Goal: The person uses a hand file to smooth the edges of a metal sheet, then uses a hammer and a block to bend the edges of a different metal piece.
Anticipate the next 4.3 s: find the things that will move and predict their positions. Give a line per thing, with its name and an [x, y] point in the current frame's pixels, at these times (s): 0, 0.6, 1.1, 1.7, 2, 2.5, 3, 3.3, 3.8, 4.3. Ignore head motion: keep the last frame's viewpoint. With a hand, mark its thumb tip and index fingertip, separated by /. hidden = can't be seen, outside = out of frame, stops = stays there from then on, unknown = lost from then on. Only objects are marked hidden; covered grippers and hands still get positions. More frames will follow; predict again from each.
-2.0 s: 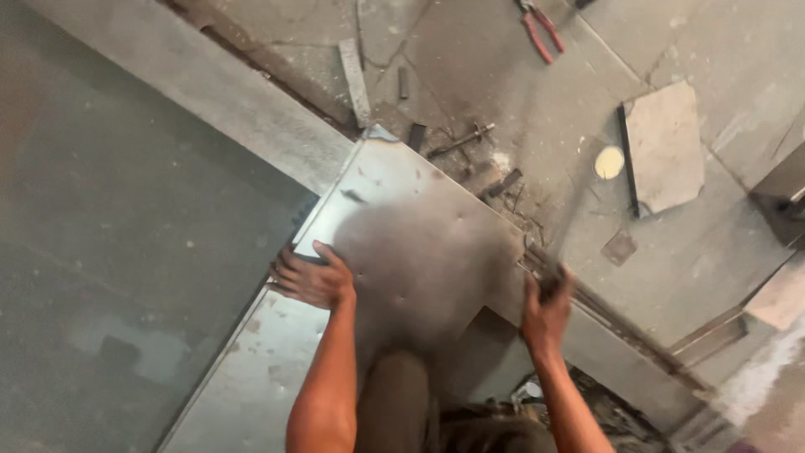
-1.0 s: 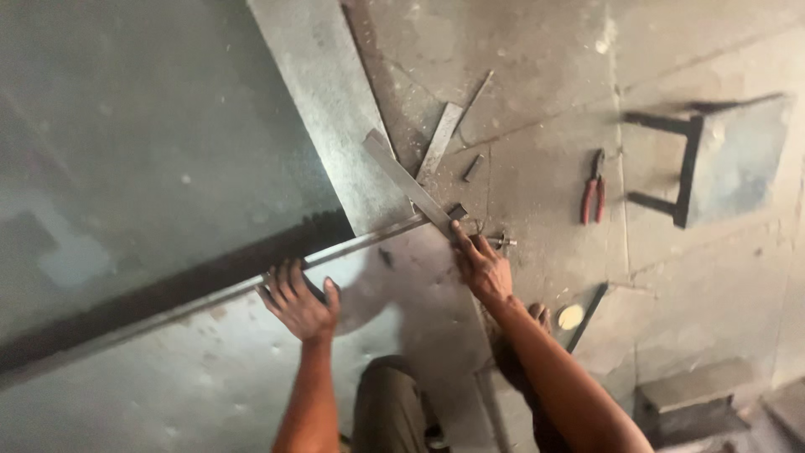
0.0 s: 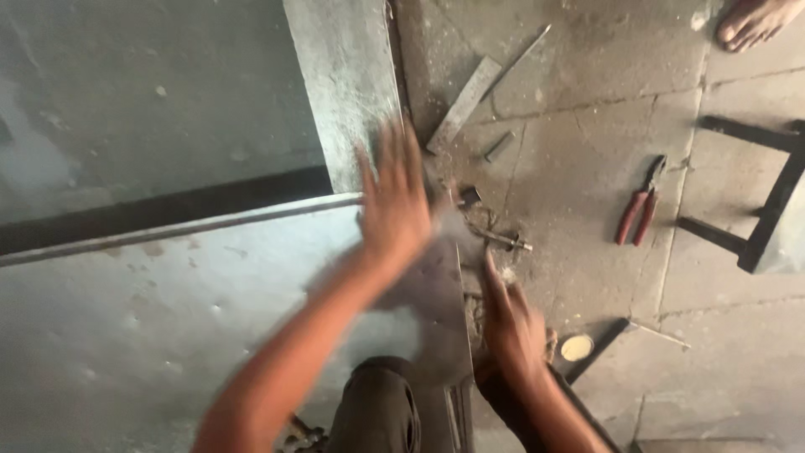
long flat hand file: [463, 239] [429, 159] [438, 163] [452, 212] [444, 160] [431, 146] [434, 171] [462, 241] [500, 268] [472, 269]
left hand: [462, 185]/[405, 124] [406, 96]/[354, 41] [434, 103]/[375, 36] [452, 156]/[401, 93] [428, 120]/[385, 66] [404, 92]/[363, 50] [421, 100]/[364, 50] [453, 205]/[406, 141] [289, 166]/[286, 188] [290, 160]/[288, 190]
right hand: [492, 297]/[488, 255] [465, 235]/[462, 194] [464, 239]/[468, 202] [472, 269]/[476, 233] [469, 227]/[473, 190] [462, 234]/[466, 196] [461, 234]/[464, 198] [490, 305]/[480, 257] [504, 314]/[518, 267] [475, 334]/[473, 265]

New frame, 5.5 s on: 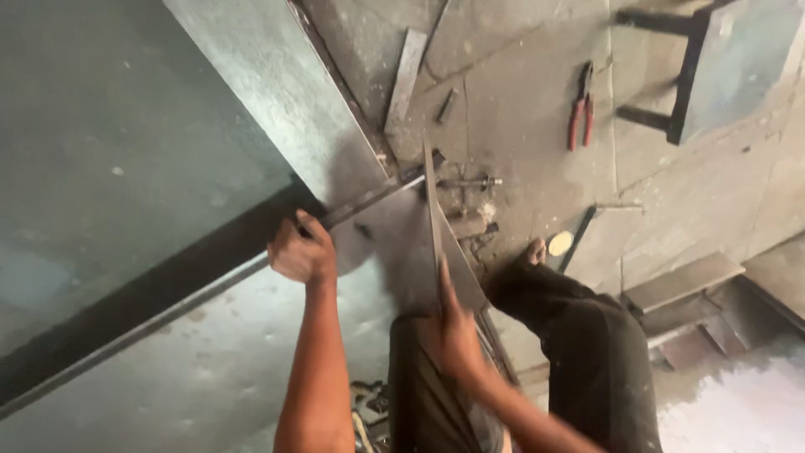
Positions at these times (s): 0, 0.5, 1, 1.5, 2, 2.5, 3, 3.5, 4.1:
long flat hand file: [438, 239] [488, 240] [459, 282] [440, 215] [468, 213] [491, 246] [427, 173] [429, 175] [436, 207]
left hand: [298, 202]/[302, 225] [295, 207]/[296, 225] [291, 207]/[296, 226] [311, 202]/[303, 224] [335, 200]/[316, 205] [175, 359]/[174, 386] [165, 360]/[166, 388] [155, 362]/[156, 390] [162, 360]/[159, 386]
right hand: [439, 314]/[450, 259] [503, 289]/[490, 232] [478, 335]/[454, 284] [438, 283]/[446, 232] [458, 236]/[463, 192] [501, 284]/[472, 226] [451, 205]/[454, 188] [438, 206]/[453, 192] [455, 237]/[463, 222]

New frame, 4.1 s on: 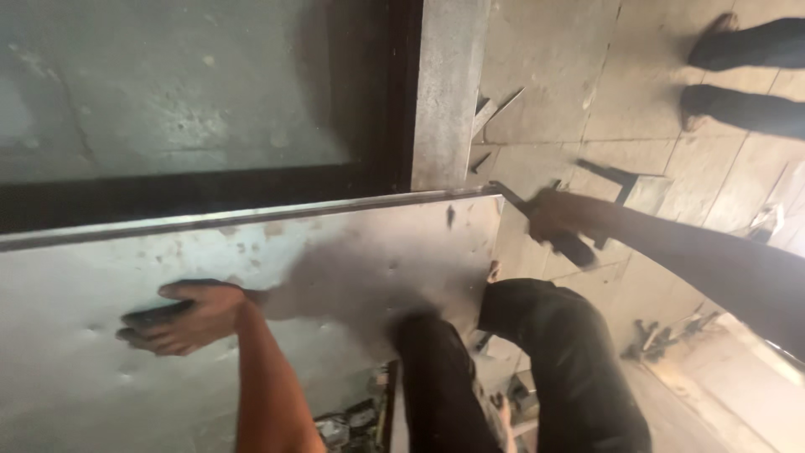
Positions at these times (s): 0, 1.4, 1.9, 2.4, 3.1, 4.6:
long flat hand file: [522, 206] [550, 230] [521, 218] [520, 189] [540, 410] [475, 371]
left hand: [158, 284]/[120, 323] [309, 218]/[276, 204] [386, 193]/[365, 200] [385, 193]/[367, 195] [371, 204]/[348, 195] [494, 361]/[523, 333]
right hand: [539, 228]/[534, 224] [563, 263]/[551, 222] [497, 267]/[527, 231] [510, 229]/[521, 207] [504, 433]/[522, 433] [449, 381]/[466, 379]

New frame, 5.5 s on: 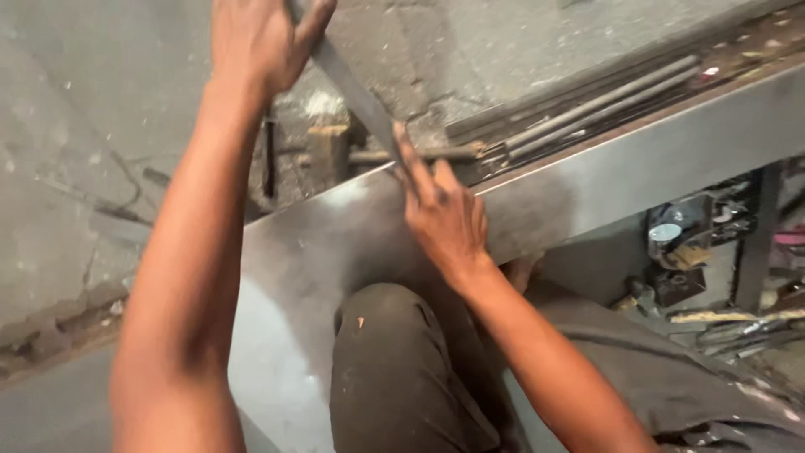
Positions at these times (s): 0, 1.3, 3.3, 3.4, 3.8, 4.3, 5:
long flat hand file: [371, 113] [384, 131] [390, 141] [385, 131] [389, 145] [405, 162] [395, 113]
right hand: [419, 189]/[415, 152] [432, 210]/[426, 166] [444, 227]/[437, 186] [427, 200]/[420, 159] [445, 223]/[440, 198] [454, 244]/[447, 199] [415, 193]/[423, 139]

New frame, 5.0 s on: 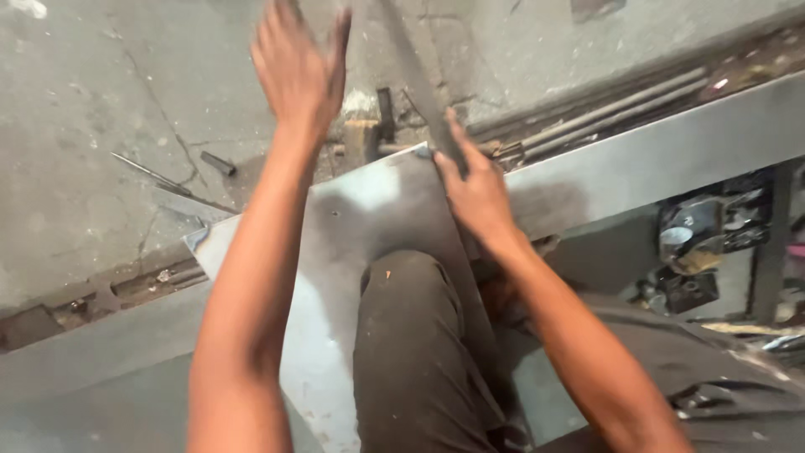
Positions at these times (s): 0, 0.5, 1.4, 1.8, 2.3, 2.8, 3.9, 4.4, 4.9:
long flat hand file: [428, 98] [426, 149] [421, 148] [427, 134] [420, 139] [423, 164] [444, 249] [447, 219] [472, 147]
left hand: [350, 37]/[296, 5] [294, 153]/[270, 148] [285, 146]/[269, 155] [286, 151]/[273, 163] [283, 149]/[273, 162] [285, 151]/[271, 164] [287, 153]/[276, 169] [288, 152]/[276, 166] [403, 119]/[391, 123]
right hand: [441, 169]/[449, 119] [433, 205]/[430, 144] [429, 207]/[434, 144] [415, 174]/[431, 126] [416, 213]/[433, 151] [434, 212]/[442, 148] [442, 275]/[446, 208] [441, 240]/[447, 173] [501, 184]/[442, 143]

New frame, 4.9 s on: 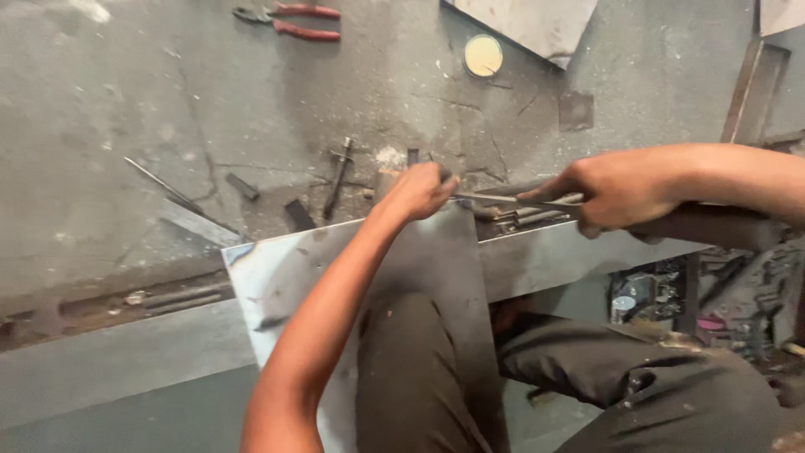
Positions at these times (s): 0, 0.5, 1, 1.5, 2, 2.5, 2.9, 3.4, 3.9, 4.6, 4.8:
long flat hand file: [528, 203] [526, 202] [530, 201] [489, 251] [481, 223] [489, 250] [496, 270] [472, 250] [463, 265] [69, 321] [100, 379]
left hand: [456, 173]/[437, 175] [473, 181]/[456, 186] [478, 176]/[456, 183] [448, 179]/[426, 182] [455, 187]/[440, 164] [323, 280]/[298, 259] [327, 287]/[299, 266] [324, 290]/[295, 270] [294, 344]/[254, 342] [265, 392]/[257, 405] [246, 402]/[238, 413]
right hand: [581, 230]/[519, 195] [571, 218]/[511, 204] [578, 219]/[520, 198] [521, 302]/[501, 249] [512, 295]/[498, 241] [476, 272]/[499, 228] [468, 298]/[499, 257] [488, 290]/[495, 260] [492, 316]/[492, 288] [90, 284]/[81, 268] [100, 342]/[96, 322]

